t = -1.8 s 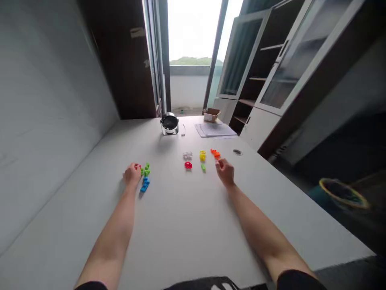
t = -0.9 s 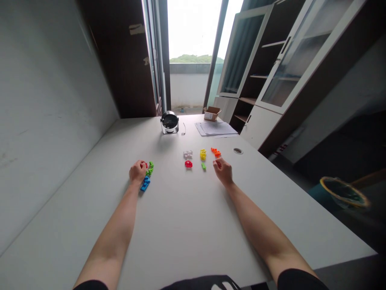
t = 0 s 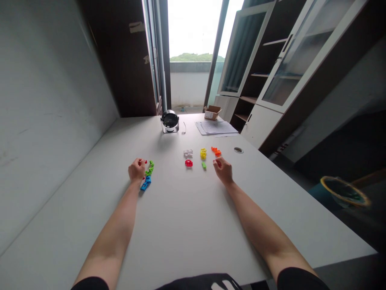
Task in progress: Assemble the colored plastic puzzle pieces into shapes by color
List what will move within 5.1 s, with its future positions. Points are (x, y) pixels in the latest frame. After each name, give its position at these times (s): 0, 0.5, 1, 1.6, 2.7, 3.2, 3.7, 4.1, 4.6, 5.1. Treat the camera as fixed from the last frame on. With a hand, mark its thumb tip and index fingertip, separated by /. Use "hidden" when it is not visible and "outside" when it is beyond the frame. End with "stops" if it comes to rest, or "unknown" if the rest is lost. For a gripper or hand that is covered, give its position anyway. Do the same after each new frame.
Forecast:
small red plastic puzzle piece: (145, 162) (169, 170) (184, 175) (187, 173) stops
left hand: (142, 161)/(145, 162) (167, 168)/(169, 170) (183, 173)/(182, 175) (183, 175)/(184, 172) (184, 174)/(185, 173) stops
right hand: (216, 161)/(216, 164) (203, 163)/(203, 166) (187, 178)/(185, 172) (189, 176)/(187, 174) (189, 176)/(187, 169) (189, 177)/(187, 174) (189, 176)/(188, 172) stops

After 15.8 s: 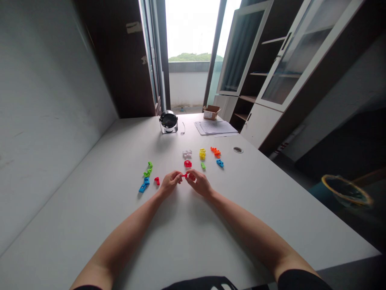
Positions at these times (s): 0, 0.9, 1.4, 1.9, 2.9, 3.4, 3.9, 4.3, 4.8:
right hand: (188, 178)/(187, 175) (189, 177)/(187, 170) (185, 180)/(183, 177) (187, 178)/(186, 177) (190, 177)/(189, 173) (187, 178)/(189, 179) (189, 179)/(186, 170) (186, 181)/(185, 174) (191, 175)/(193, 171)

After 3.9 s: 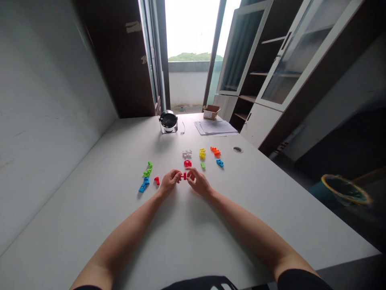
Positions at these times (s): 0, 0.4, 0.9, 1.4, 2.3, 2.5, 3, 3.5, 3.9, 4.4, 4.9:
small red plastic puzzle piece: (185, 176) (183, 176) (190, 172) (188, 170) (189, 170) (188, 170) (190, 174) (190, 171) (189, 168) stops
small red plastic puzzle piece: (157, 180) (157, 180) (157, 180) (157, 180) (158, 180) (158, 180) (162, 177) (166, 175) (165, 176) (167, 176) (172, 177)
left hand: (181, 174)/(182, 176) (180, 172)/(182, 176) (181, 176)/(182, 173) (181, 177)/(183, 174) (164, 176)/(160, 176) (161, 179)/(156, 181) (164, 178)/(163, 178) (168, 177)/(168, 175) stops
right hand: (189, 179)/(186, 170) (186, 181)/(185, 174) (191, 175)/(193, 171) (191, 175)/(189, 175) (190, 176)/(188, 171) (191, 176)/(188, 172) (190, 175)/(191, 174) (190, 173)/(190, 169) (189, 171)/(190, 170) (190, 171)/(189, 170) (185, 178)/(183, 178)

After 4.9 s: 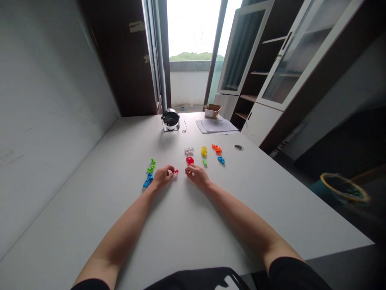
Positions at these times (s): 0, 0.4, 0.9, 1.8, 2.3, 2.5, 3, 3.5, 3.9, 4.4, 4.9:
left hand: (173, 174)/(174, 171) (180, 173)/(180, 175) (179, 173)/(180, 176) (179, 173)/(178, 179) (179, 174)/(181, 173) (179, 176)/(181, 174) (178, 176)/(178, 177) (179, 176)/(179, 177) (179, 175)/(179, 177) (180, 175)/(180, 174) (178, 174)/(178, 179)

